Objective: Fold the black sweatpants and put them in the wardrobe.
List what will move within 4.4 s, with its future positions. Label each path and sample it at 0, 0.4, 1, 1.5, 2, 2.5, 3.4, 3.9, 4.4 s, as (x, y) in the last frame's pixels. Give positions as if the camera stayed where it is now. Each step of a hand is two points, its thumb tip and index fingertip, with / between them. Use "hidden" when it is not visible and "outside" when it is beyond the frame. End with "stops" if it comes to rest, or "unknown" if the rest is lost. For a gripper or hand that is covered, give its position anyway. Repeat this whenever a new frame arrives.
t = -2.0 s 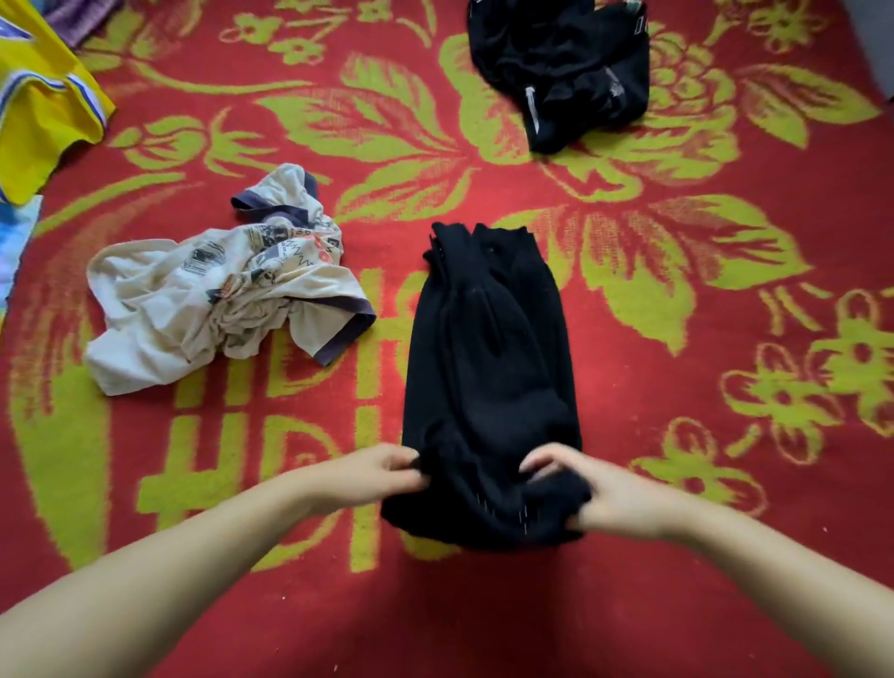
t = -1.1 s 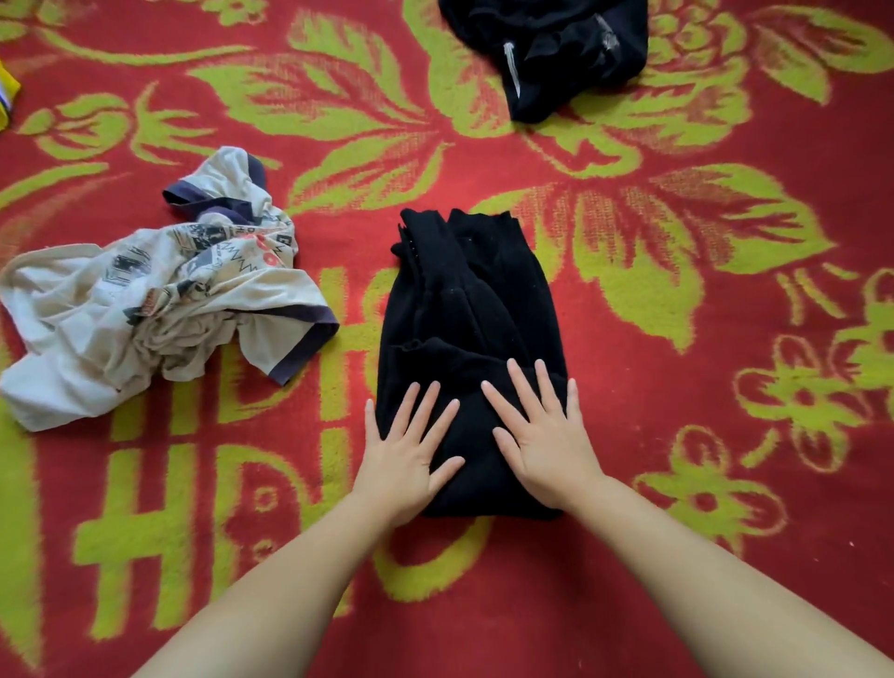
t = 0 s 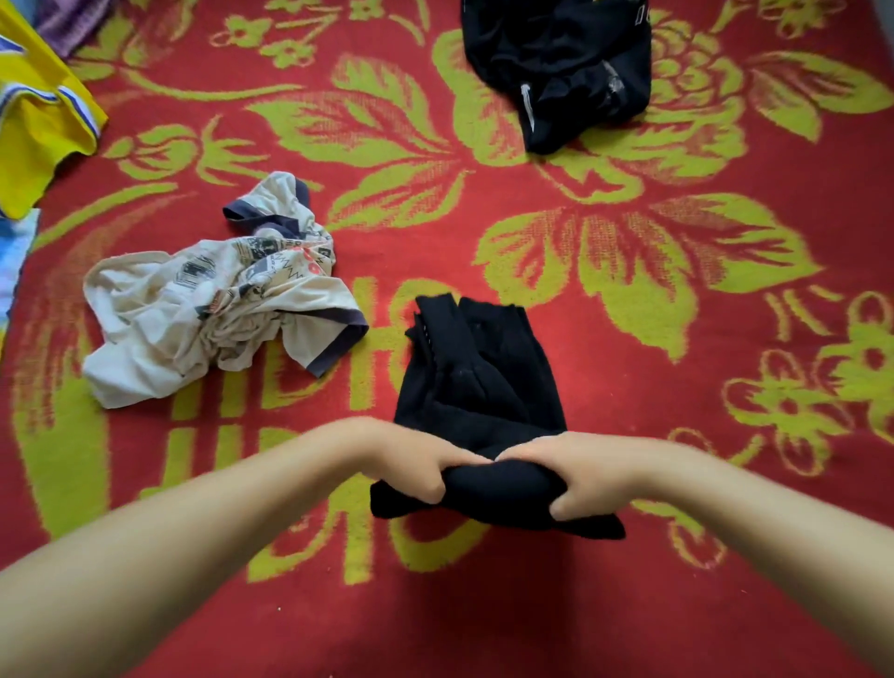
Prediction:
black sweatpants: (486, 426) (486, 369) (485, 373) (489, 368) (479, 319) (228, 345) hidden hidden outside
left hand: (430, 484)/(499, 466) (428, 304)/(432, 281) (473, 352)/(463, 315) (441, 458)/(470, 391) (433, 350)/(458, 296) (128, 460)/(123, 337) unknown
right hand: (550, 504)/(491, 458) (515, 296)/(508, 280) (497, 348)/(496, 315) (527, 466)/(493, 399) (523, 343)/(497, 298) (331, 379)/(224, 299) unknown

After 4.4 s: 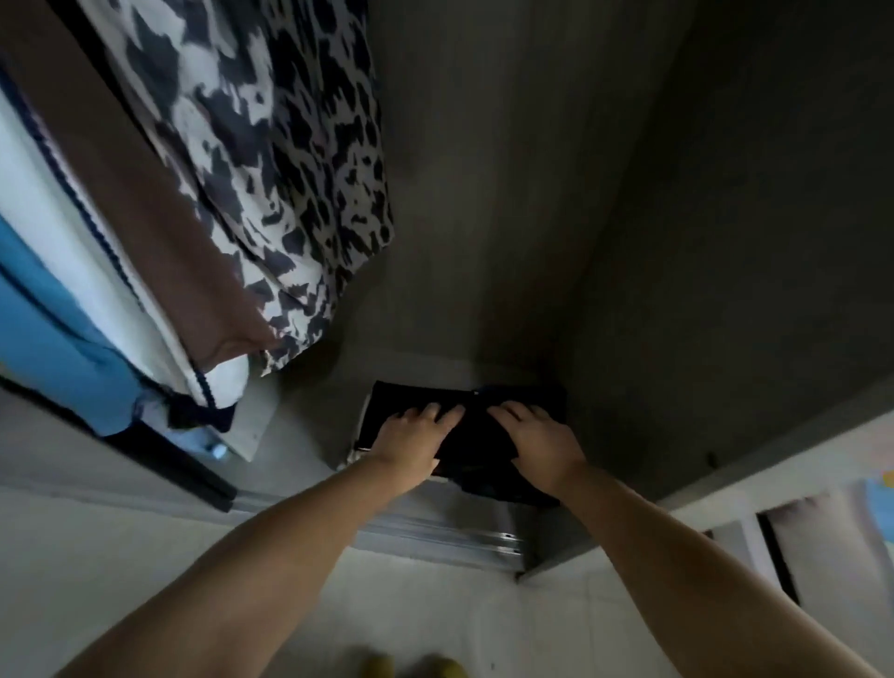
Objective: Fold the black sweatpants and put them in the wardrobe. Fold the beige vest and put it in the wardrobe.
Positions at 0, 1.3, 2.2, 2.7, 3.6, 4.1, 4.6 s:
black sweatpants: (478, 447) (515, 414) (515, 423) (515, 423) hidden hidden hidden
left hand: (436, 451)/(459, 398) (488, 451)/(507, 420) (529, 262)/(549, 201) (599, 327)/(627, 276) unknown
right hand: (516, 452)/(490, 401) (523, 454)/(523, 418) (582, 262)/(598, 223) (659, 381)/(672, 347) unknown

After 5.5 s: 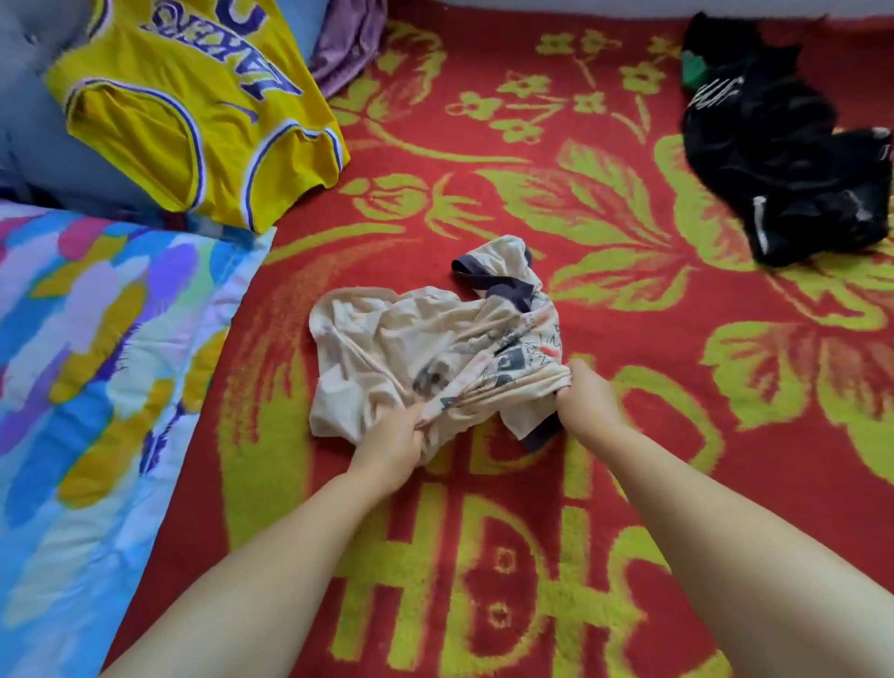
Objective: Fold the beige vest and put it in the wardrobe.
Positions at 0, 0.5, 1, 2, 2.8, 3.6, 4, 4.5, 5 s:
beige printed vest with dark trim: (444, 356) (659, 344) outside (875, 325) hidden hidden outside outside hidden
left hand: (415, 431)/(432, 429) (743, 489)/(694, 474) unknown
right hand: (574, 389)/(560, 389) outside/(783, 80) unknown

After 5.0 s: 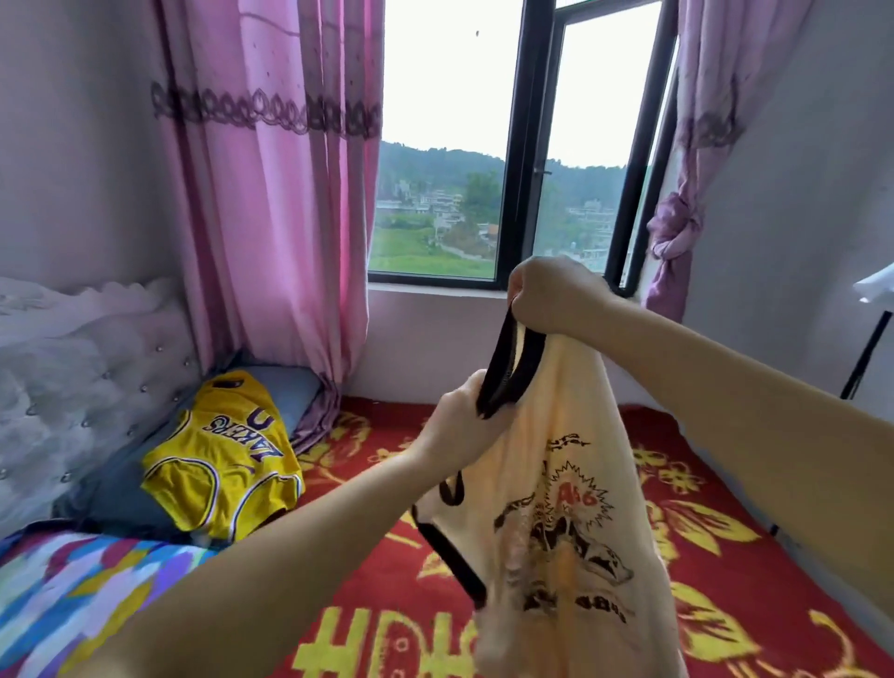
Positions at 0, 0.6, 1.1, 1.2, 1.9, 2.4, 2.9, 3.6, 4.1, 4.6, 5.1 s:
beige printed vest with dark trim: (559, 517) (519, 527) (474, 480) (488, 488) (499, 463) (470, 458) (501, 430) outside outside outside outside
left hand: (509, 405)/(508, 402) (403, 373)/(412, 379) (427, 331)/(425, 341) (469, 350)/(466, 353) (481, 338)/(474, 331) (471, 311)/(457, 320) (470, 421)/(460, 416) outside outside outside outside
right hand: (530, 295)/(515, 302) (619, 387)/(618, 401) (579, 318)/(570, 333) (532, 313)/(518, 325) (570, 365)/(538, 350) (550, 339)/(534, 344) (557, 408)/(532, 408) outside outside outside outside

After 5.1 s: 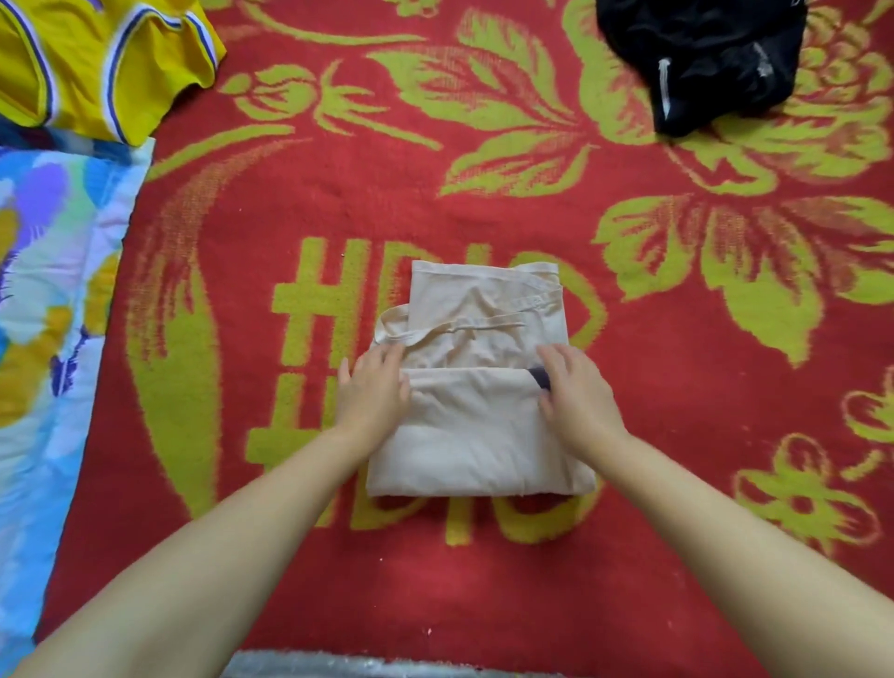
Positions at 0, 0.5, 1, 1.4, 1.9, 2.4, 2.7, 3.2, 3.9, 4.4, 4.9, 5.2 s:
beige printed vest with dark trim: (475, 384) (475, 392) (470, 374) (471, 377) (469, 375) (478, 322) (491, 187) (268, 417) hidden hidden hidden outside
left hand: (401, 383)/(403, 345) (394, 492)/(448, 446) (397, 310)/(390, 281) (405, 367)/(396, 333) (413, 445)/(438, 396) (392, 345)/(438, 296) (330, 242)/(414, 145) outside/(12, 394) unknown
right hand: (548, 393)/(539, 349) (545, 487)/(495, 451) (538, 310)/(532, 279) (539, 365)/(542, 330) (512, 433)/(486, 373) (549, 336)/(498, 293) (617, 227)/(534, 145) (532, 419)/(264, 295) unknown

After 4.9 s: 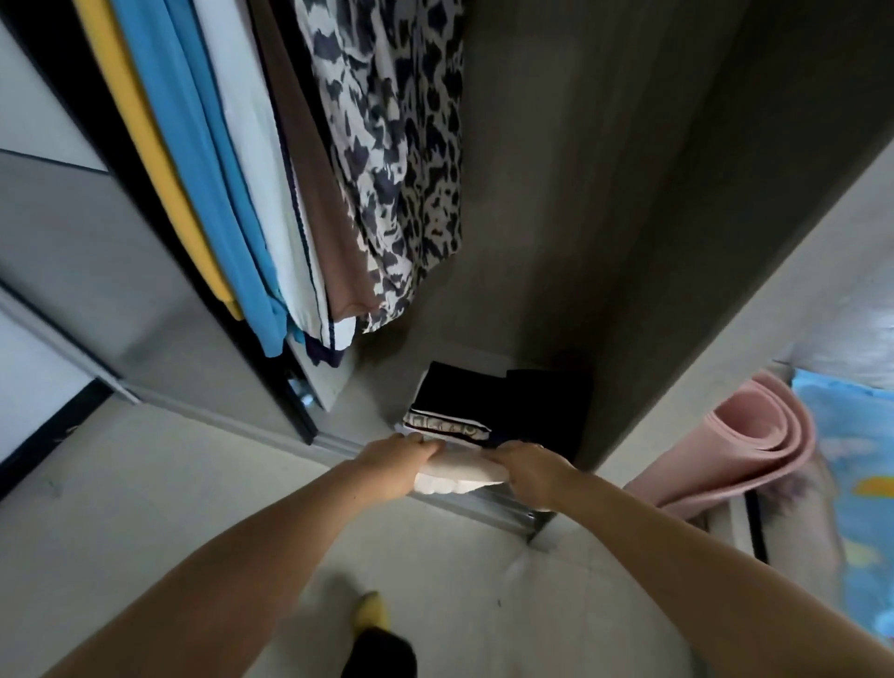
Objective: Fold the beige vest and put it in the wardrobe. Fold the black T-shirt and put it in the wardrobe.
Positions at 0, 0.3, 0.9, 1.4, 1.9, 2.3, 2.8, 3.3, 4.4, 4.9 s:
beige printed vest with dark trim: (458, 468) (453, 405) (464, 359) (464, 393) (470, 395) (470, 395) (470, 395) hidden hidden hidden
left hand: (404, 463)/(441, 440) (411, 398)/(440, 386) (437, 357)/(454, 345) (434, 416)/(454, 391) (467, 354)/(480, 335) (484, 288)/(500, 270) (517, 326)/(548, 313) (779, 624)/(844, 624) unknown
right hand: (510, 475)/(473, 454) (489, 416)/(468, 393) (488, 378)/(477, 353) (466, 417)/(469, 390) (485, 355)/(492, 344) (512, 302)/(518, 295) (568, 370)/(575, 364) outside unknown

